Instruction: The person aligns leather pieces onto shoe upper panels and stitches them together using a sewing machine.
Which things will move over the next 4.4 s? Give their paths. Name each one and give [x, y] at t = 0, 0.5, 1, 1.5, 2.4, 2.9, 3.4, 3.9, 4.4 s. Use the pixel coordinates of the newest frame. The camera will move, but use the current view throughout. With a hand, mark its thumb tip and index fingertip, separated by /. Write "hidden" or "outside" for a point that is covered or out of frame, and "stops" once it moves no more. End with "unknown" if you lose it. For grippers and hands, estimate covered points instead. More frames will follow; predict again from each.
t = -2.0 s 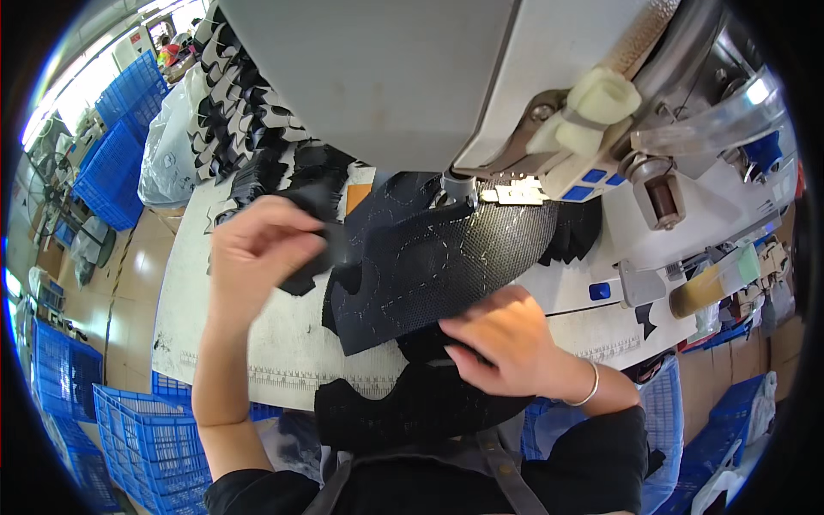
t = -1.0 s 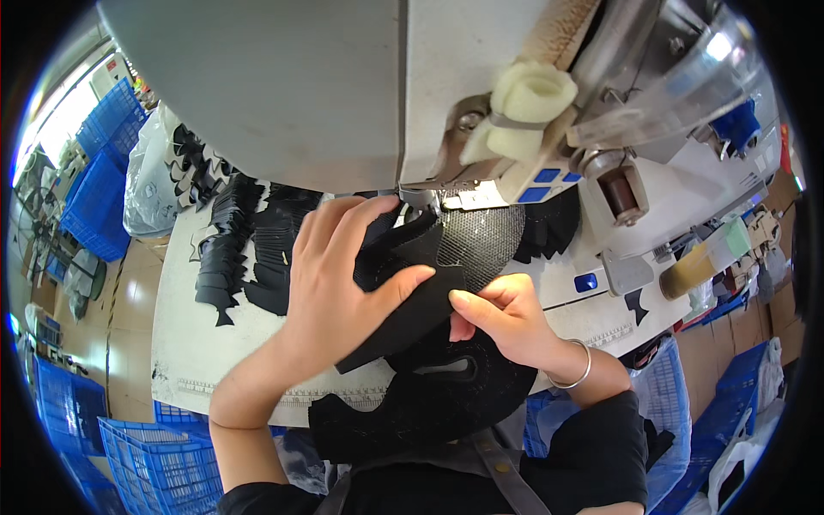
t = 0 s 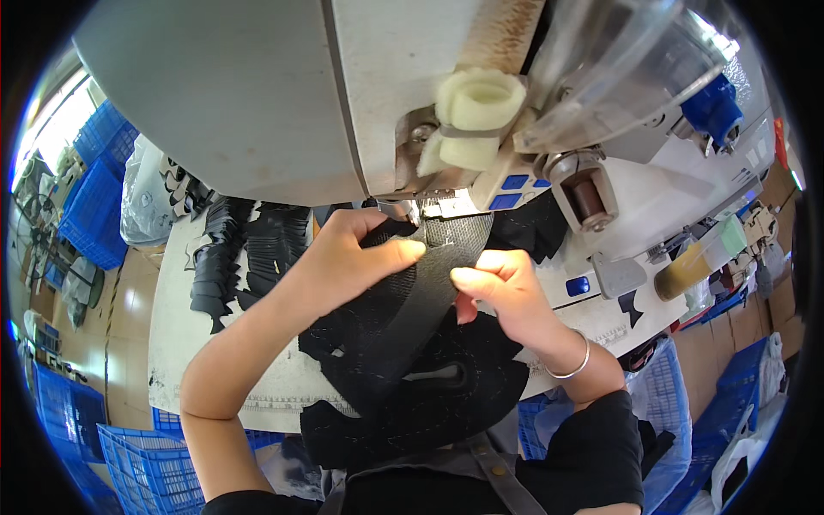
black mesh shoe upper panel: [380, 303] [368, 295] [370, 246] [365, 223] [343, 227] [353, 210] hidden hidden hidden
long black leather strip: [412, 322] [412, 294] [427, 240] [401, 228] [379, 221] hidden hidden hidden hidden
black mesh shoe upper panel: [431, 386] [431, 386] [431, 386] [431, 386] [431, 386] [431, 386] [431, 386] [407, 381] [382, 379]
left hand: [418, 244]/[416, 249] [415, 238]/[403, 223] [405, 300]/[422, 264] [382, 264]/[397, 251] [383, 274]/[405, 258] [372, 240]/[396, 229] [334, 216]/[344, 202] [202, 324]/[194, 304] [195, 334]/[190, 314]
right hand: [453, 274]/[454, 305] [452, 251]/[454, 284] [430, 278]/[437, 303] [468, 273]/[459, 257] [474, 261]/[469, 241] [495, 183]/[507, 165] [525, 210]/[525, 190] [462, 360]/[458, 303] [470, 360]/[463, 299]

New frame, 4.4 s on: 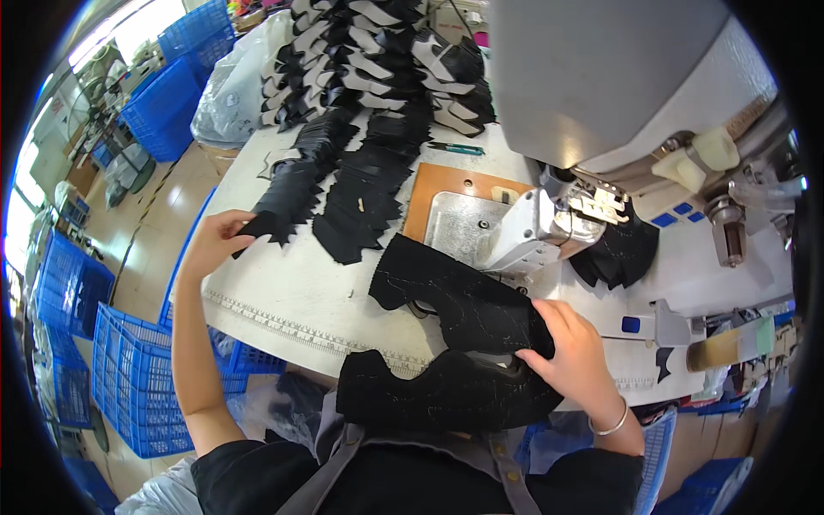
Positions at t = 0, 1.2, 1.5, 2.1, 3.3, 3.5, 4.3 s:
black mesh shoe upper panel: [457, 345] [588, 303] [590, 292] [578, 281] [598, 279] [584, 267] [585, 277]
notched black leather piece: [261, 229] [506, 251] [503, 247] [503, 236] [523, 234] stops
left hand: [250, 241]/[252, 220] [521, 241]/[525, 225] [531, 221]/[524, 199] [519, 193]/[525, 172] [507, 251]/[525, 228] [485, 262]/[501, 188] [478, 299]/[481, 217]
right hand: [522, 356]/[541, 297] [562, 277]/[574, 236] [565, 247]/[571, 235] [573, 225]/[571, 243] [545, 255]/[560, 230] [585, 258]/[578, 238] [596, 245]/[586, 234]

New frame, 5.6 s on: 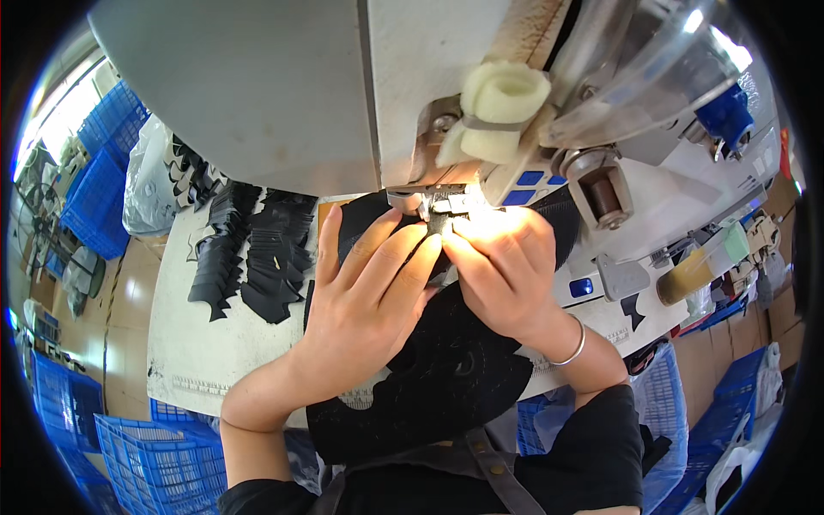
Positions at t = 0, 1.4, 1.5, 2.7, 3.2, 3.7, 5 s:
black mesh shoe upper panel: [431, 251] [438, 270] [443, 269] [400, 292] [393, 271] [394, 278] [434, 252]
long black leather strip: hidden hidden hidden hidden [276, 298] [273, 241] [399, 318]
left hand: [416, 290]/[428, 244] [396, 256]/[413, 232] [403, 256]/[423, 234] [388, 269]/[395, 255] [268, 306]/[274, 259] [281, 265]/[275, 250] [415, 260]/[389, 219]
right hand: [457, 256]/[456, 242] [496, 323]/[454, 293] [508, 308]/[475, 283] [472, 274]/[460, 253] [461, 263]/[455, 254] [459, 350]/[442, 344] [445, 303]/[446, 334]

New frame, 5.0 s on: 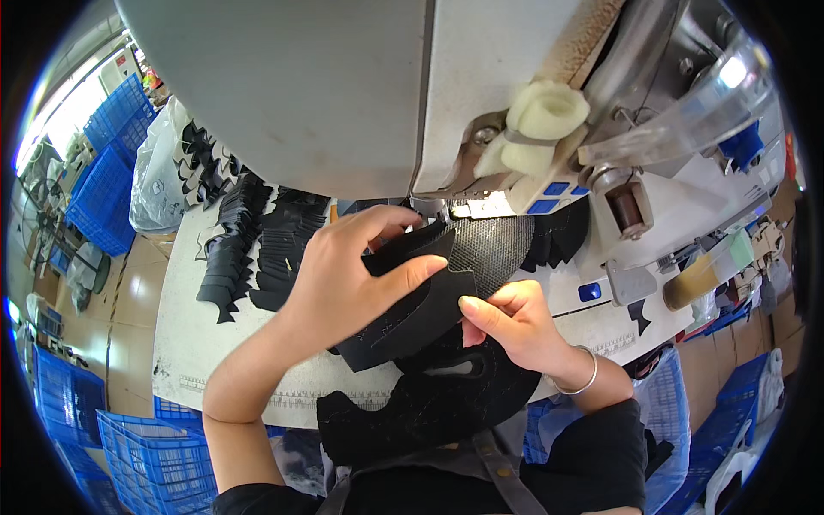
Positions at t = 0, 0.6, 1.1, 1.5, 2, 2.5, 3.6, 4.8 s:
black mesh shoe upper panel: [451, 255] [400, 285] [402, 296] [387, 299] [396, 240] [389, 217] [352, 226] hidden
black mesh shoe upper panel: [435, 384] [435, 384] [435, 384] [435, 384] [435, 384] [435, 384] [435, 384] [425, 369]
long black leather strip: [415, 319] [415, 320] [441, 307] [430, 291] [446, 237] [420, 225] [382, 218] hidden
left hand: [432, 262]/[406, 221] [437, 242]/[429, 259] [444, 244]/[437, 235] [437, 229]/[420, 217] [430, 289]/[448, 258] [404, 255]/[426, 248] [410, 258]/[424, 244] [226, 290]/[221, 264]
right hand: [461, 305]/[460, 335] [466, 297]/[452, 328] [481, 262]/[479, 293] [474, 248]/[472, 282] [464, 276]/[465, 297] [498, 265]/[492, 246] [501, 248]/[499, 239] [487, 335]/[483, 290]

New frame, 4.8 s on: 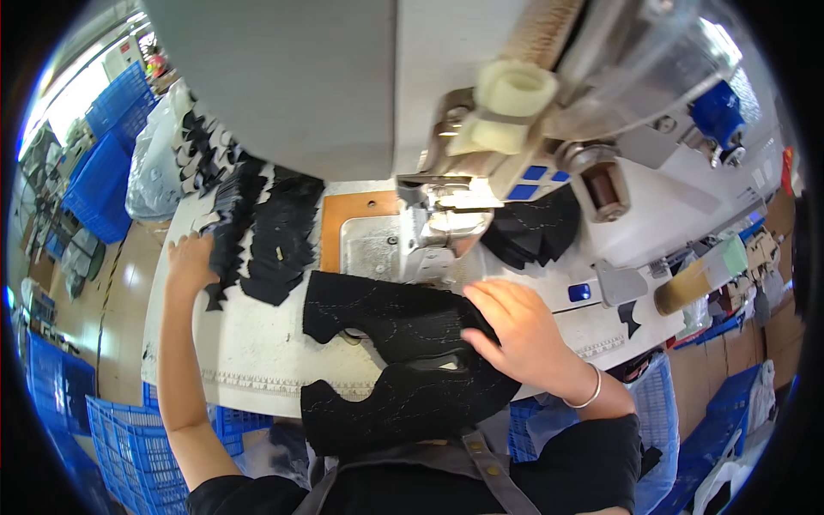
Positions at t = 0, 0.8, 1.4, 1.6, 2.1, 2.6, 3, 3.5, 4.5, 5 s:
black mesh shoe upper panel: [409, 358] [396, 357] [395, 341] [407, 350] [414, 329] [421, 310] [414, 302] [416, 296] [404, 297] [425, 298]
notched black leather piece: [221, 268] [210, 306] [262, 300] [355, 288] [407, 267] [411, 249] [405, 247] [412, 243] [415, 235] [430, 238]
notched black leather piece: [216, 290] [217, 314] [210, 306] stops
left hand: [218, 277]/[214, 251] [205, 324]/[195, 306] [245, 301]/[244, 293] [378, 307]/[358, 298] [397, 257]/[403, 238] [413, 213]/[401, 196] [404, 209]/[401, 191] [377, 252]/[404, 233] [381, 299]/[381, 222] [405, 309]/[383, 229]
right hand: [474, 330]/[472, 284] [488, 318]/[489, 299] [471, 295]/[456, 274] [457, 300]/[444, 283] [466, 267]/[460, 255] [473, 226]/[479, 237] [475, 217]/[483, 243] [468, 251]/[467, 232] [503, 244]/[482, 225] [500, 242]/[483, 226]

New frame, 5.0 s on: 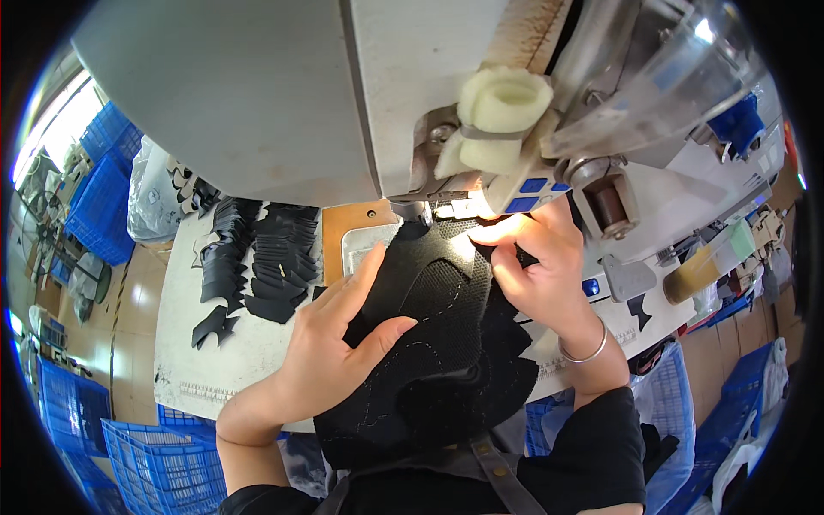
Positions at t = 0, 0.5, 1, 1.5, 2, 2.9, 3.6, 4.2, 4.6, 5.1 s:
black mesh shoe upper panel: [425, 315] [417, 315] [414, 285] [443, 259] [454, 236] [432, 290] [437, 271] [398, 293] [395, 286] [397, 276]
notched black leather piece: [427, 251] [425, 249] [404, 239] hidden hidden hidden hidden hidden hidden hidden
left hand: [407, 326]/[377, 246] [406, 322]/[376, 240] [388, 302]/[363, 236] [418, 304]/[426, 255] [387, 274]/[408, 243] [409, 266]/[431, 236] [402, 257]/[426, 246] [381, 268]/[370, 256] [391, 249]/[384, 245] [272, 329]/[271, 300]
right hand: [501, 249]/[481, 235] [494, 249]/[479, 231] [484, 249]/[466, 232] [469, 258]/[461, 243] [440, 280]/[440, 259] [527, 312]/[485, 281] [450, 298]/[453, 297] [470, 284]/[448, 257] [469, 275]/[461, 269] outside

